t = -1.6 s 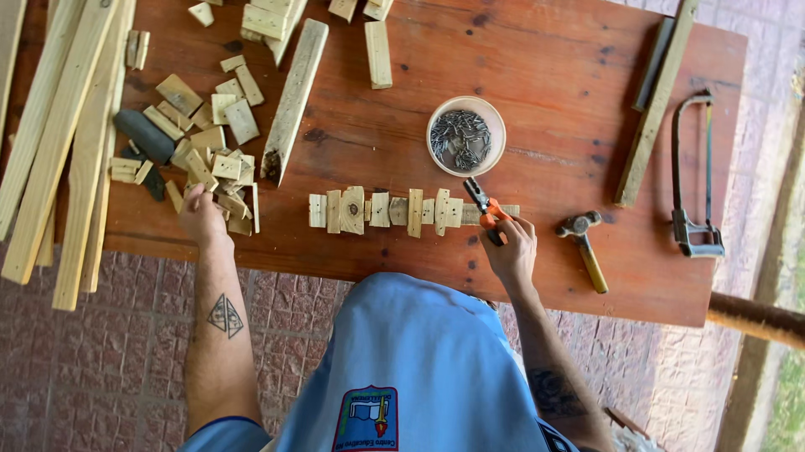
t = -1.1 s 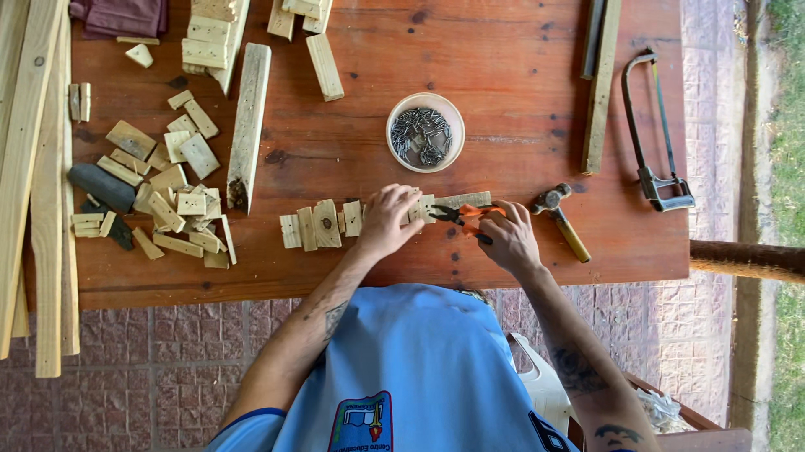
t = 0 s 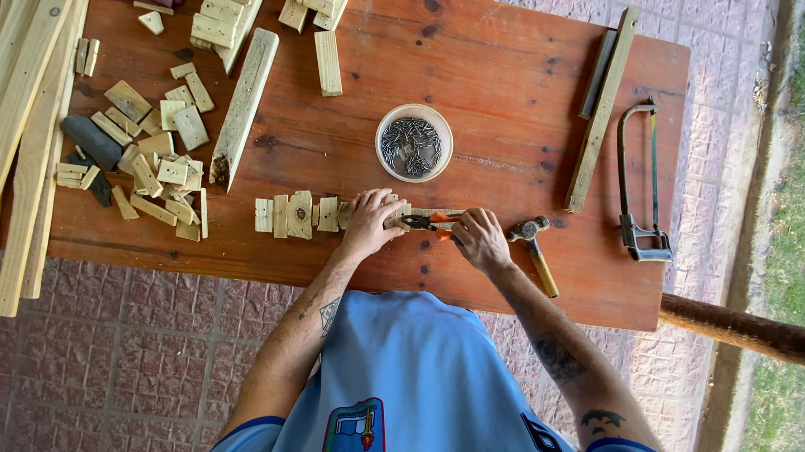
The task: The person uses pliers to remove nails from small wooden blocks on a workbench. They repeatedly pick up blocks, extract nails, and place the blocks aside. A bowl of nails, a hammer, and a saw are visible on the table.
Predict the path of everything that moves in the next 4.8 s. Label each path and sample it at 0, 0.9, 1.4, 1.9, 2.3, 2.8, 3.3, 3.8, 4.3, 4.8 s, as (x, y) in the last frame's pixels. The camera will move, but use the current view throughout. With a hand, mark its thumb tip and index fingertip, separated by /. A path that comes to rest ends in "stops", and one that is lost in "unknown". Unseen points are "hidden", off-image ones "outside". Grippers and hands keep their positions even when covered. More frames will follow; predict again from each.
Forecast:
right hand: (456, 238)/(456, 229) (453, 246)/(450, 221) (450, 241)/(452, 216) (440, 227)/(442, 204) (456, 239)/(455, 227) (453, 237)/(452, 212) (452, 234)/(449, 216) (448, 227)/(452, 209) (459, 237)/(456, 227) (449, 234)/(449, 212)

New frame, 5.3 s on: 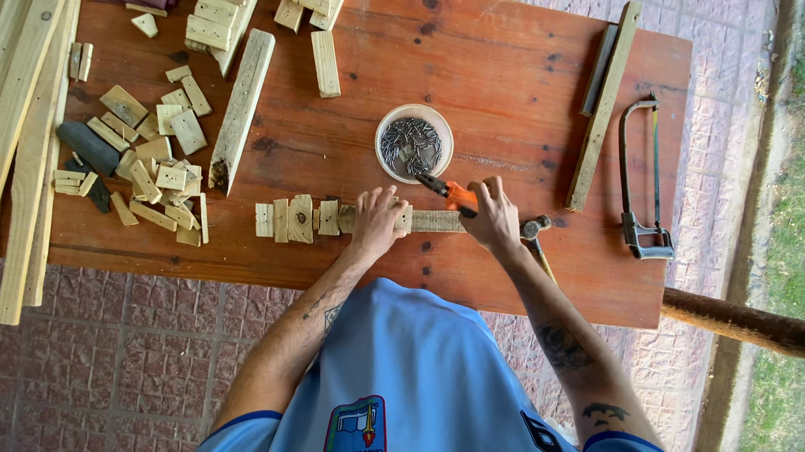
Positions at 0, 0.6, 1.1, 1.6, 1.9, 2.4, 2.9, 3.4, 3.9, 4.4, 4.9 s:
orange-handled pliers: (452, 192) (458, 171) (464, 220) (442, 234) (424, 224) (426, 232) (425, 231) stops
short pale wooden block: hidden (400, 242) (405, 241) (282, 216) (180, 195) (120, 167) hidden hidden hidden hidden hidden
left hand: (404, 232)/(405, 204) (395, 227)/(397, 225) (401, 271)/(411, 258) (359, 280)/(363, 264) (186, 190)/(180, 189) (123, 161)/(109, 159) (397, 243)/(395, 194) stops
right hand: (464, 213)/(468, 190) (451, 198)/(465, 194) (453, 240)/(467, 253) (431, 254)/(443, 266) (416, 243)/(427, 254) (421, 252)/(433, 252) (437, 249)/(441, 246) (436, 237)/(445, 235) (440, 249)/(442, 223) (444, 251)/(443, 228) (443, 243)/(443, 220)

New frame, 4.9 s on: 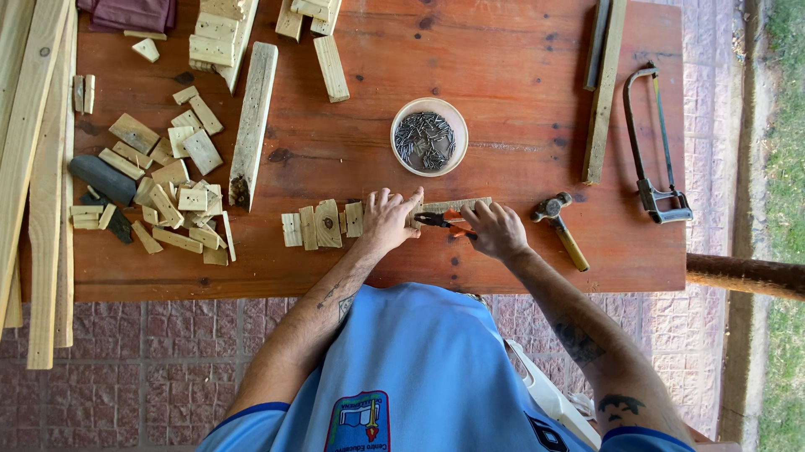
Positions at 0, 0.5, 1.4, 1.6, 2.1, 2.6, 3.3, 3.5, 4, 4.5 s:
orange-handled pliers: (445, 221) (446, 218) (451, 218) (452, 215) (447, 220) (467, 174) (466, 169) (458, 186) (440, 214) (436, 219)
narrow wooden block with nail holes: (415, 213) (415, 213) (415, 213) (415, 213) (415, 213) (416, 208) (268, 190) (164, 206) (167, 200) (167, 200)
left hand: (420, 235)/(422, 190) (422, 235)/(420, 191) (421, 234)/(422, 189) (421, 232)/(422, 188) (420, 235)/(421, 191) (422, 233)/(422, 187) (250, 189)/(237, 183) (165, 227)/(153, 227) (229, 197)/(215, 189) (407, 228)/(405, 201)
right hand: (469, 233)/(468, 210) (466, 235)/(474, 226) (468, 230)/(467, 207) (470, 228)/(467, 210) (469, 227)/(468, 207) (479, 201)/(484, 175) (461, 195)/(477, 192) (452, 207)/(465, 208) (451, 235)/(461, 236) (454, 232)/(459, 229)

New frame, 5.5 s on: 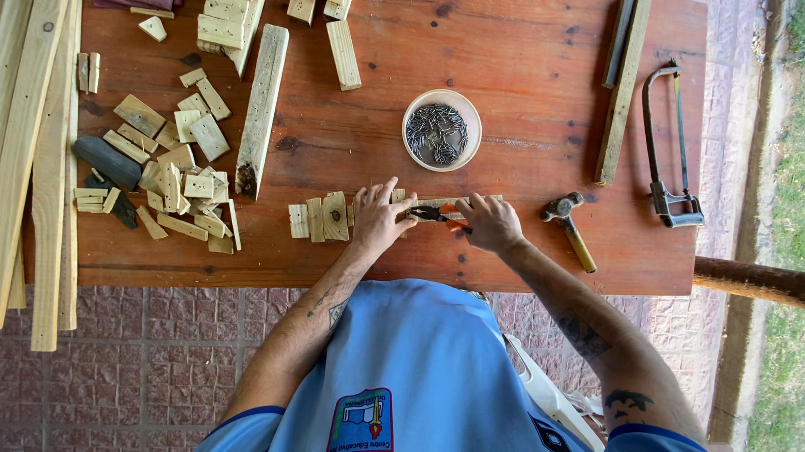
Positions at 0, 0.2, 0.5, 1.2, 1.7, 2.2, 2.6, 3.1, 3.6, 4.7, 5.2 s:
right hand: (458, 231)/(464, 206) (463, 225)/(460, 201) (465, 220)/(459, 190) (464, 225)/(461, 208) (469, 231)/(459, 215) (461, 230)/(462, 206) (465, 220)/(458, 202) (468, 220)/(469, 212) (461, 226)/(462, 202) stops

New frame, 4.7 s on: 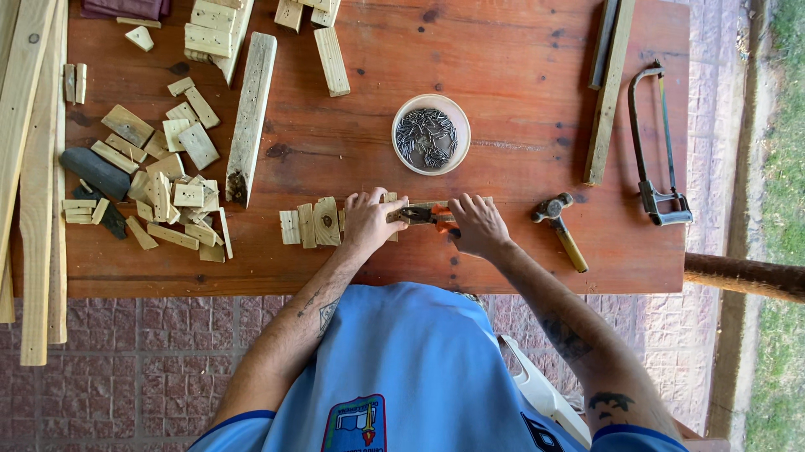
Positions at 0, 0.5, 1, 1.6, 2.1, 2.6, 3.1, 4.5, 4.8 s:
orange-handled pliers: (434, 215) (430, 217) (429, 217) (434, 217) (434, 216) (431, 218) (451, 199) (424, 217) (424, 219)
left hand: (406, 226)/(406, 200) (406, 225)/(405, 200) (406, 226)/(406, 200) (406, 226)/(406, 201) (406, 225)/(405, 200) (406, 227)/(405, 202) (407, 226)/(404, 202) (293, 191)/(287, 174) (394, 236)/(388, 193)
right hand: (451, 234)/(452, 205) (447, 234)/(453, 208) (451, 217)/(452, 202) (448, 238)/(454, 210) (451, 239)/(450, 222) (454, 232)/(452, 207) (456, 211)/(462, 199) (436, 238)/(441, 233) (441, 240)/(442, 231)

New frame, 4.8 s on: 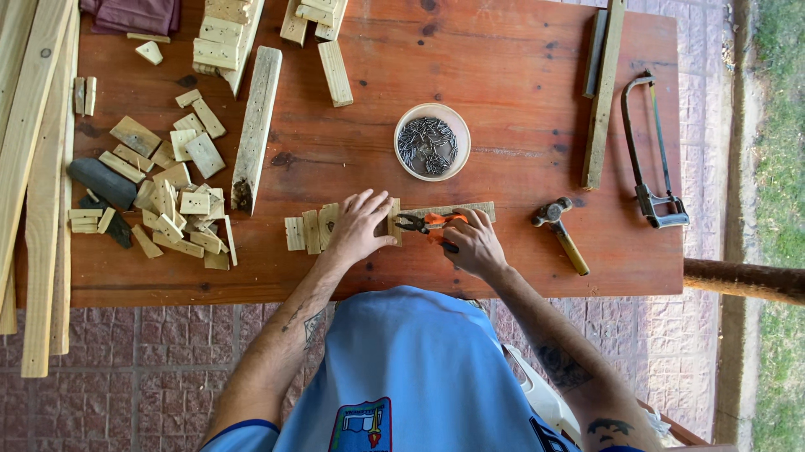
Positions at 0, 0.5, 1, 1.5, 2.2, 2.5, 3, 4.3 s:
right hand: (445, 245)/(446, 236) (448, 241)/(444, 232) (445, 225)/(445, 221) (444, 226)/(444, 226) (441, 220)/(439, 219) (456, 223)/(453, 214) (455, 241)/(455, 232) (448, 241)/(449, 221)

